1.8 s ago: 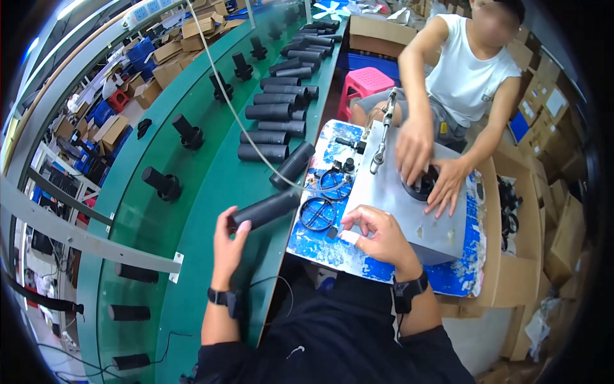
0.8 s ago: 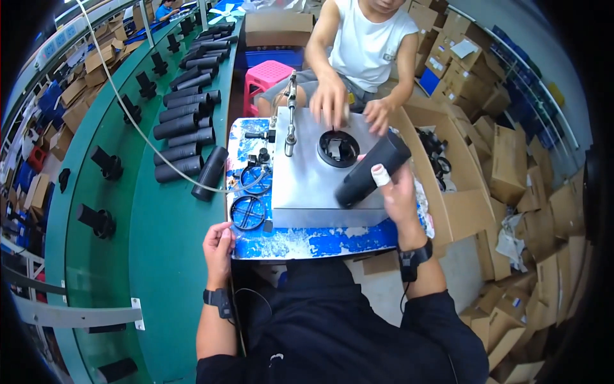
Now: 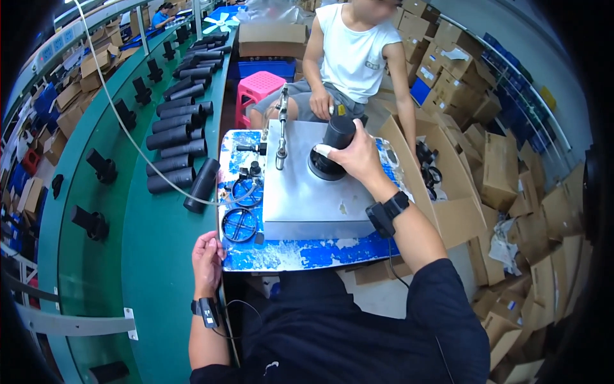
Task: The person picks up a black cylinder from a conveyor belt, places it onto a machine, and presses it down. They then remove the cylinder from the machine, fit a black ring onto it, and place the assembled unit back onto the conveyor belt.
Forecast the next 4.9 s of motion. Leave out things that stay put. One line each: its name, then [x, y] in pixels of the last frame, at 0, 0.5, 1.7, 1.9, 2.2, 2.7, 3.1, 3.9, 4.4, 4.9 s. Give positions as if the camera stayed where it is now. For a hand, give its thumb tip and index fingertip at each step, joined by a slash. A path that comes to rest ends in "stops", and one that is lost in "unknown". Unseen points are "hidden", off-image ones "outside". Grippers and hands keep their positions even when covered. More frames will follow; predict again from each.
black cylinder: [336, 142] [336, 144] [332, 156] [332, 154] [330, 152] [331, 145] [330, 147] [287, 251] [192, 260] [78, 234]
black spoked plastic ring: [327, 164] [327, 164] [327, 164] [327, 164] [327, 164] [327, 164] [327, 164] [280, 215] [192, 241] [91, 243]
left hand: [214, 239]/[216, 232] [214, 238]/[216, 230] [213, 239]/[215, 231] [214, 239]/[217, 231] [214, 240]/[216, 232] [244, 154]/[241, 147] [246, 151]/[242, 143] [275, 296]/[261, 284] [215, 277]/[184, 262] [81, 230]/[68, 223]
right hand: [326, 148]/[346, 128] [332, 161]/[332, 132] [316, 131]/[338, 125] [316, 136]/[330, 124] [317, 134]/[333, 121] [322, 158]/[337, 141] [323, 160]/[339, 143] [293, 261]/[284, 246] [254, 257]/[238, 247] [267, 226]/[265, 213]

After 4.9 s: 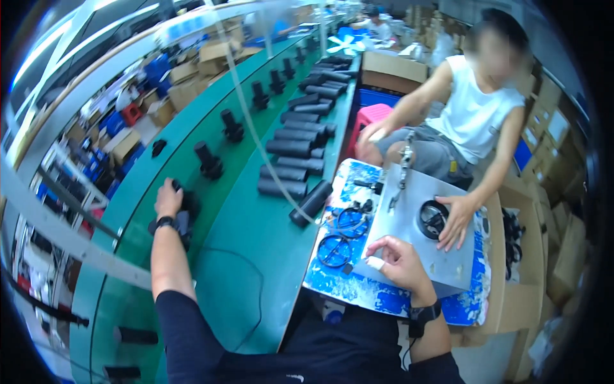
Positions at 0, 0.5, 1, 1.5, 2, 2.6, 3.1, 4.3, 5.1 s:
black cylinder: [179, 193] [213, 177] stops
black cylinder: [156, 228] [207, 232] [445, 269] [459, 252] [464, 209] [459, 205] [452, 209] [459, 208] [356, 313]
black spoked plastic ring: [188, 204] [220, 187] stops
black spoked plastic ring: [435, 220] [435, 220] [435, 220] [435, 220] [435, 220] [435, 220] [435, 220] [435, 220] [357, 264]
left hand: [184, 191]/[172, 179] [194, 217]/[191, 199] [339, 271]/[342, 236] [288, 239]/[292, 235] [290, 242]/[294, 238] [289, 243]/[293, 238] [285, 243]/[290, 237] [367, 186]/[363, 182] [341, 332]/[346, 328]
right hand: [370, 261]/[372, 250] [373, 264]/[377, 250] [397, 290]/[407, 255] [455, 253]/[455, 238] [454, 209]/[467, 196] [451, 203]/[466, 190] [443, 216]/[456, 195] [437, 220]/[452, 201] [346, 312]/[345, 308]

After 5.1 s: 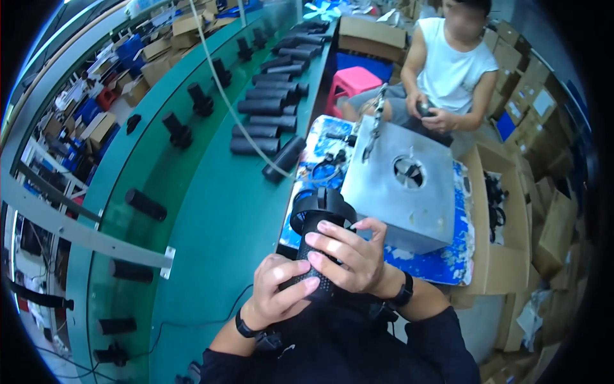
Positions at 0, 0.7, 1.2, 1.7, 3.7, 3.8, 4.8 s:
black cylinder: [318, 252] [164, 159] [173, 143] [196, 109] stops
black cylinder: [146, 204] [146, 204] [147, 196] [335, 214] [420, 151] stops
black spoked plastic ring: [321, 211] [169, 167] [179, 151] [201, 120] stops
left hand: [316, 287]/[319, 281] [169, 159]/[157, 147] [155, 198]/[144, 183] [334, 237]/[333, 183] unknown
right hand: [317, 264]/[314, 258] [351, 210]/[353, 199] [348, 209]/[348, 197] [319, 239]/[328, 185] [412, 159]/[431, 144] [412, 156]/[430, 140] [408, 169]/[422, 149]

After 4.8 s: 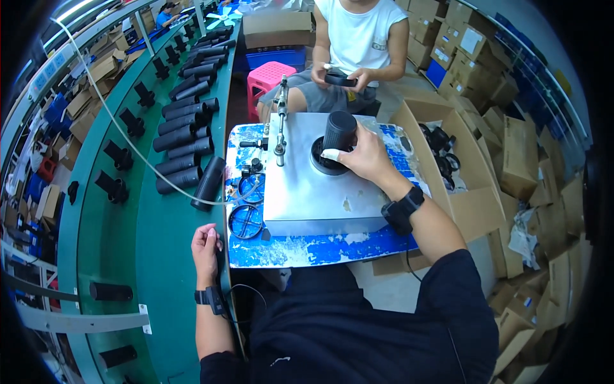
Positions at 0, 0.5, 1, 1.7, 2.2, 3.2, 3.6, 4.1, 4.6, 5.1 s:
black cylinder: [338, 137] [341, 140] [341, 136] [419, 83] [193, 288] [89, 221] stops
black cylinder: [111, 292] [111, 292] [111, 292] [111, 292] [111, 292] [122, 263] [263, 288] [363, 183] stops
black spoked plastic ring: [331, 156] [331, 156] [331, 156] [338, 74] [207, 246] [99, 229] stops
left hand: [213, 229]/[216, 226] [224, 227]/[226, 223] [255, 142]/[252, 140] [246, 269]/[233, 252] [244, 299]/[234, 295] [122, 262]/[110, 241] [265, 283]/[247, 232] [209, 230]/[204, 220] [217, 236]/[217, 230] [218, 235]/[218, 230]
right hand: [333, 155]/[343, 128] [334, 157]/[339, 127] [333, 154]/[344, 131] [384, 125]/[389, 83] [253, 273]/[246, 270] [276, 233]/[271, 219] [259, 270]/[254, 225] [362, 170]/[358, 150] [354, 194]/[371, 161] [350, 193]/[368, 157]

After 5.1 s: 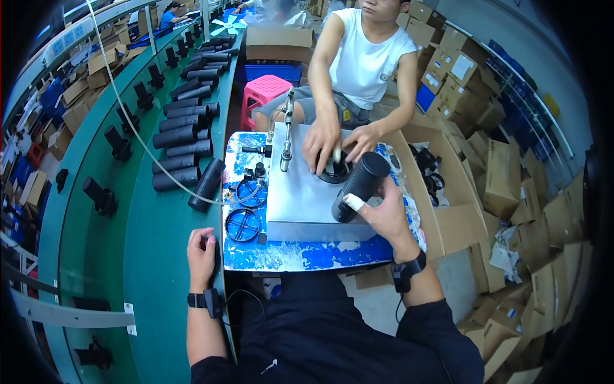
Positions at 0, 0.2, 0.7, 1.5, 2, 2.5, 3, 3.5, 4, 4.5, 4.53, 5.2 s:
black cylinder: [361, 187] [369, 140] [349, 143] [341, 147] [338, 150] [341, 150] [335, 149] [297, 229] [195, 247] [89, 210] [88, 209] [96, 186]
black cylinder: [92, 287] [92, 287] [92, 287] [92, 287] [92, 287] [92, 287] [92, 287] [92, 287] [92, 287] [92, 287] [92, 287] [118, 230]
black spoked plastic ring: [333, 168] [333, 168] [333, 168] [333, 168] [333, 168] [333, 168] [333, 168] [287, 186] [196, 217] [102, 218] [101, 218] hidden
left hand: [212, 237]/[212, 232] [213, 238]/[213, 232] [214, 239]/[214, 234] [212, 238]/[212, 233] [213, 240]/[214, 235] [245, 195]/[248, 188] [250, 152]/[244, 145] [263, 287]/[248, 277] [205, 277]/[189, 263] [93, 207]/[80, 198] [94, 209]/[81, 200] [114, 226]/[100, 208]
right hand: [349, 198]/[366, 167] [360, 151]/[371, 129] [341, 151]/[353, 134] [331, 163]/[344, 139] [331, 161]/[345, 136] [332, 164]/[339, 140] [328, 164]/[336, 141] [312, 228]/[312, 208] [259, 247]/[259, 232] [289, 224]/[288, 212] [289, 224]/[288, 212] [282, 225]/[280, 209]

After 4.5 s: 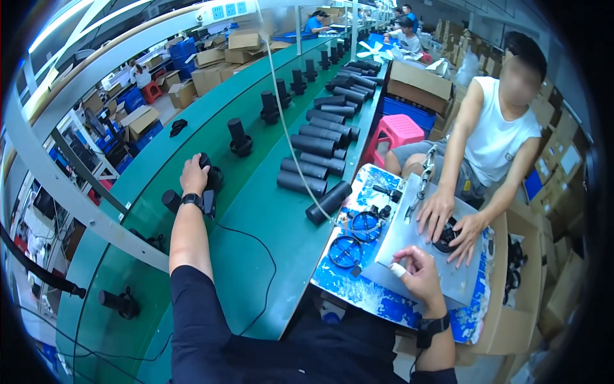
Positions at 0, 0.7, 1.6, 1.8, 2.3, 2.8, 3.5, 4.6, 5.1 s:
black cylinder: [205, 166] [228, 150] stops
black cylinder: [174, 203] [237, 203] [421, 269] [418, 270] [416, 273] [422, 268] [472, 216] [463, 222] [465, 222]
black spoked plastic ring: [212, 178] hidden [243, 163] stops
small black valve lever: [382, 189] [382, 189] [382, 189] [382, 189] [382, 189] [382, 189] [382, 189] [385, 191] [395, 192]
left hand: [209, 168]/[200, 154] [232, 195]/[224, 174] [301, 232]/[298, 243] [296, 230]/[293, 242] unknown
right hand: [391, 269]/[396, 259] [386, 267]/[391, 253] [397, 283]/[411, 247] [395, 285]/[409, 247] [394, 289]/[406, 250] [398, 281]/[425, 243] [461, 212]/[477, 203] [444, 230]/[462, 211] [446, 228]/[463, 210]

